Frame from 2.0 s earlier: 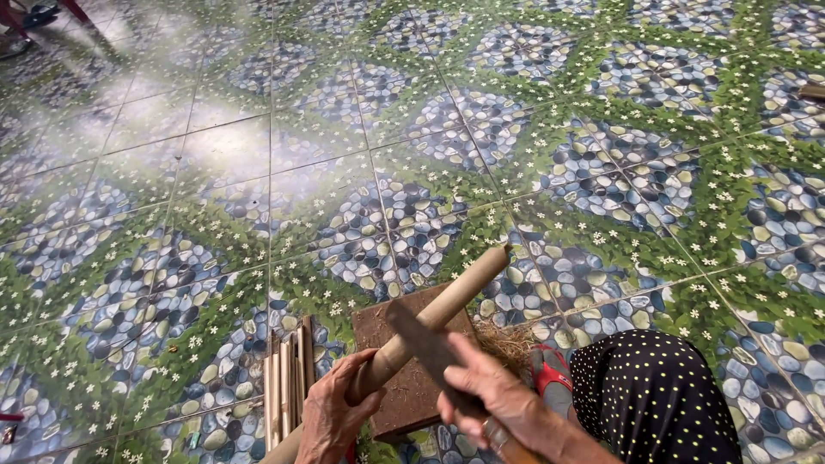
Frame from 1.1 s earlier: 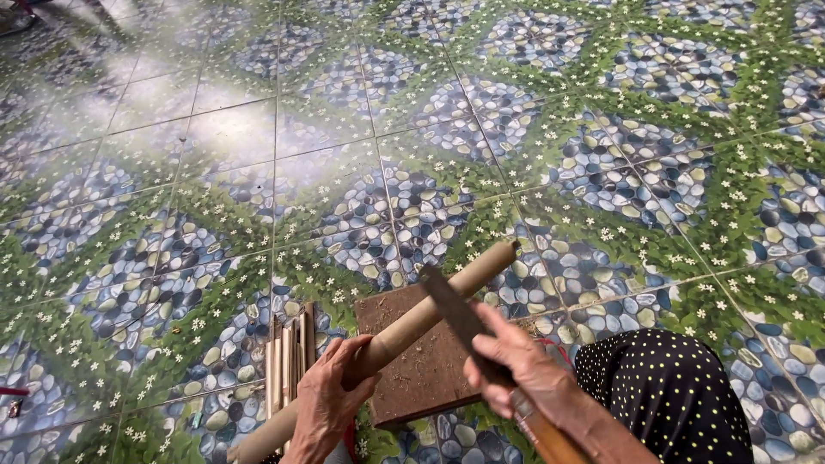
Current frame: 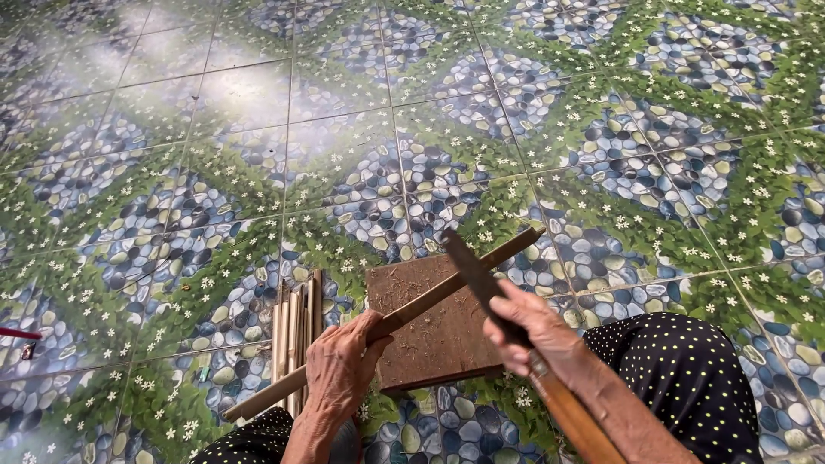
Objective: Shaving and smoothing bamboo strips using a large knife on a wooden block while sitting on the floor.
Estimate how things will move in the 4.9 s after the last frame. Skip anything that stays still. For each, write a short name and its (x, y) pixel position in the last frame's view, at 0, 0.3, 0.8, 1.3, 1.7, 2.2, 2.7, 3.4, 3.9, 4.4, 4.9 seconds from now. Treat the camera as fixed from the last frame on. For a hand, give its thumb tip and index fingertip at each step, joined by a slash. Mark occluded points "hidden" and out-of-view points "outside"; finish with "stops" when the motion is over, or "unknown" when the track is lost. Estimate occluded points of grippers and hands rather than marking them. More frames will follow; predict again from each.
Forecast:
split bamboo piece: (384, 325) (370, 304) (353, 304) (437, 340) (433, 325) (419, 321) (419, 319) (406, 330) (394, 331) stops
large knife with wooden handle: (528, 354) (578, 309) (486, 400) (539, 340) (533, 330) (501, 376) (507, 375) (542, 333) (549, 332) (583, 308) (524, 364)
left hand: (392, 335)/(379, 332) (369, 325)/(355, 314) (368, 306)/(352, 299) (378, 343)/(436, 311) (437, 350)/(428, 332) (418, 350)/(410, 330) (414, 355)/(408, 338) (404, 360)/(398, 346) (387, 367)/(385, 344) (389, 363)/(384, 320) (398, 363)/(398, 327)
right hand: (499, 304)/(490, 280) (562, 255)/(546, 240) (449, 355)/(421, 329) (516, 286)/(492, 262) (507, 282)/(488, 254) (461, 334)/(443, 312) (466, 339)/(444, 315) (507, 286)/(488, 257) (516, 291)/(495, 259) (556, 257)/(543, 235) (485, 319)/(468, 288)

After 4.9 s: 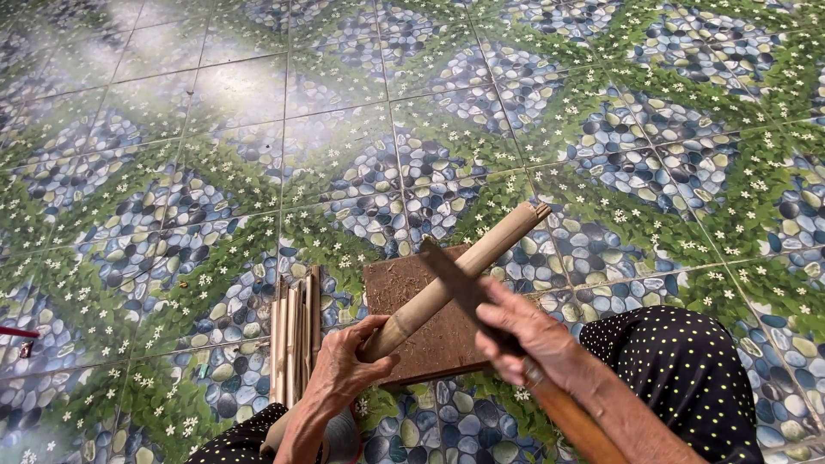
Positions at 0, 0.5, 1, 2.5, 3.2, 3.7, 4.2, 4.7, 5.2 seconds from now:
split bamboo piece: (397, 329) (396, 335) (401, 324) (404, 325) (425, 314) (423, 316) stops
large knife with wooden handle: (521, 361) (571, 307) (495, 381) (552, 330) (515, 361) (496, 384) (500, 382) (503, 380) (506, 378)
left hand: (396, 360)/(395, 324) (400, 363)/(390, 332) (400, 347)/(387, 335) (393, 356)/(383, 343) (396, 351)/(398, 319) (414, 354)/(403, 311) (411, 354)/(402, 309) stops
right hand: (482, 316)/(464, 285) (541, 259)/(526, 232) (455, 347)/(436, 321) (517, 286)/(497, 276) (476, 316)/(476, 316) (452, 347)/(433, 328) (456, 340)/(447, 333) (461, 340)/(442, 331) (463, 339)/(443, 335)

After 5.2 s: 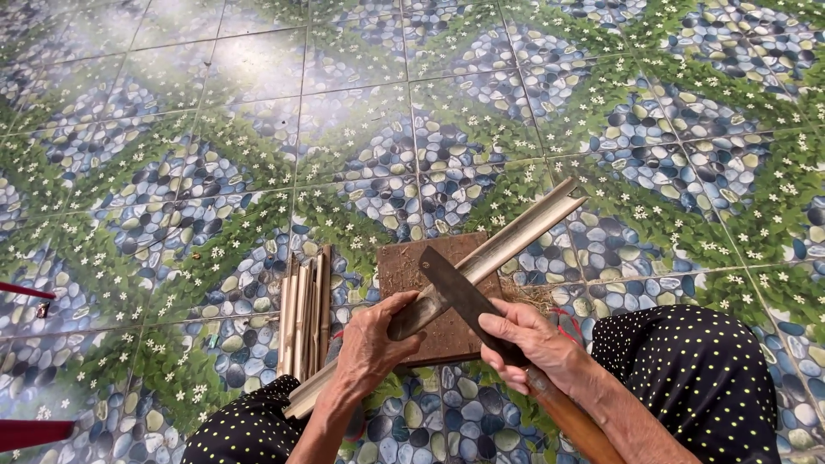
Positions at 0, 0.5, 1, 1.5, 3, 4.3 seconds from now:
split bamboo piece: (434, 298) (440, 301) (419, 303) (440, 310) (419, 304) (413, 307)
large knife with wooden handle: (522, 365) (529, 364) (565, 329) (539, 297) (508, 372) (541, 336)
right hand: (481, 324)/(459, 318) (485, 322)/(465, 318) (537, 277)/(515, 264) (503, 271)/(505, 265) (464, 330)/(457, 328) (506, 287)/(494, 293)

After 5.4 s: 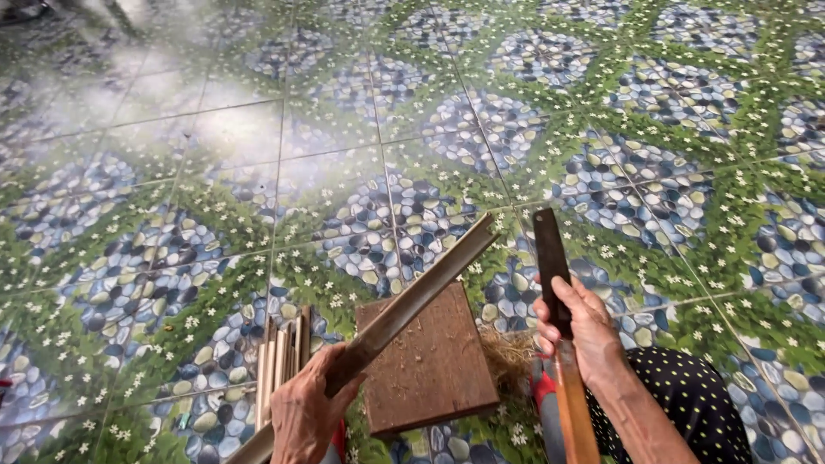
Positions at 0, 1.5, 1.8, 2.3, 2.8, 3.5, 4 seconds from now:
split bamboo piece: (362, 349) (360, 360) (358, 360) (357, 361) (353, 363) (355, 358) (375, 362)
large knife with wooden handle: (565, 345) (534, 356) (537, 355) (544, 360) (550, 354) (533, 369) (540, 362)
left hand: (362, 380)/(347, 347) (357, 371)/(353, 351) (360, 370)/(354, 353) (357, 373)/(352, 352) (355, 370)/(349, 353) (352, 368)/(348, 355) (357, 386)/(364, 357)
right hand: (556, 283)/(539, 279) (507, 303)/(526, 245) (510, 302)/(516, 252) (519, 305)/(531, 252) (525, 295)/(530, 251) (506, 310)/(524, 263) (517, 302)/(526, 261)

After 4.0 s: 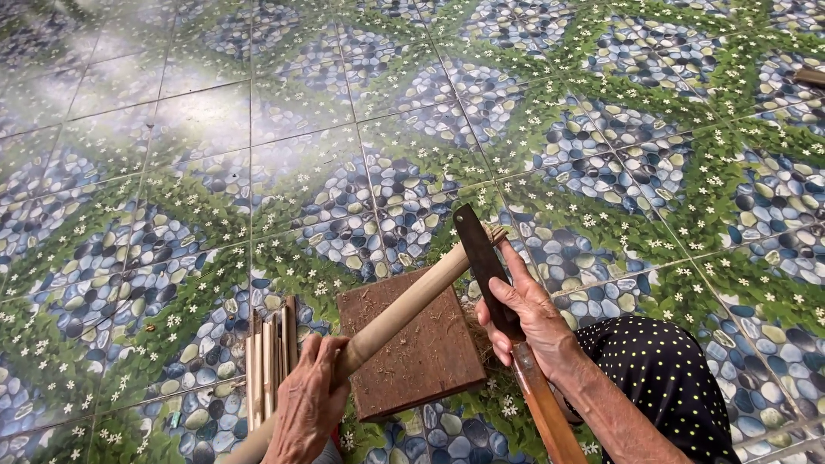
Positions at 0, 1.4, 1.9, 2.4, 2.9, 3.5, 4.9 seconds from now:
split bamboo piece: (356, 352) (403, 373) (408, 381) (392, 372) (380, 359) (349, 350) (357, 333)
large knife with wooden handle: (518, 343) (521, 321) (517, 326) (498, 349) (478, 401) (537, 319) (499, 361)
left hand: (338, 377)/(343, 348) (416, 395)/(398, 370) (429, 395)/(408, 371) (410, 383)/(397, 364) (381, 375)/(378, 345) (363, 361)/(356, 340) (365, 335)/(373, 296)
right hand: (493, 285)/(503, 241) (508, 265)/(521, 218) (506, 269)/(516, 220) (473, 300)/(464, 253) (439, 357)/(416, 326) (524, 263)/(524, 226) (474, 306)/(462, 278)

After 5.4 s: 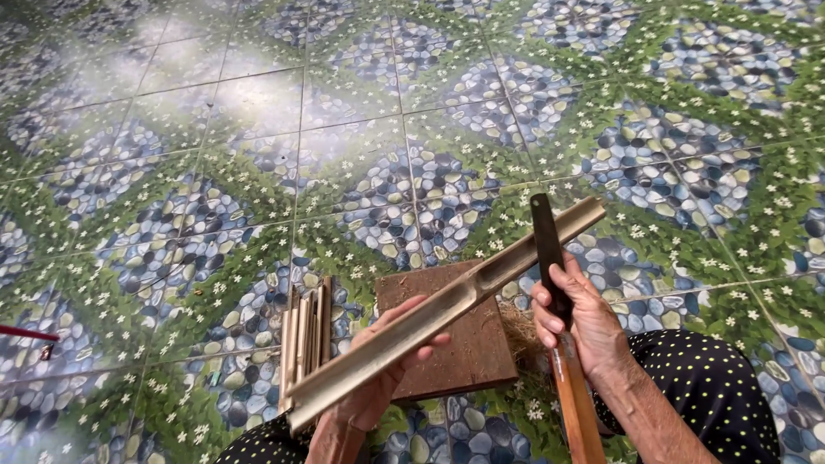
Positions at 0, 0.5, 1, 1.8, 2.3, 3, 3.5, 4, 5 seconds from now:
split bamboo piece: (449, 304) (414, 288) (439, 326) (438, 302) (445, 305) (438, 311) (418, 319) (437, 322) (419, 325)
large knife with wooden handle: (563, 335) (535, 347) (548, 335) (505, 404) (531, 381) (549, 355) (602, 314) (581, 321) (566, 338)
left hand: (384, 330)/(425, 302) (365, 306)/(372, 284) (412, 358)/(422, 317) (403, 334)/(415, 336) (401, 339)/(412, 349) (393, 342)/(404, 350) (368, 347)/(378, 345) (409, 378)/(407, 327) (404, 364)/(398, 348)
right hand: (552, 273)/(547, 247) (517, 291)/(518, 260) (526, 268)/(520, 245) (461, 362)/(447, 361) (486, 331)/(468, 328) (504, 301)/(503, 311) (577, 253)/(565, 259) (563, 261)/(560, 233) (532, 285)/(516, 257)

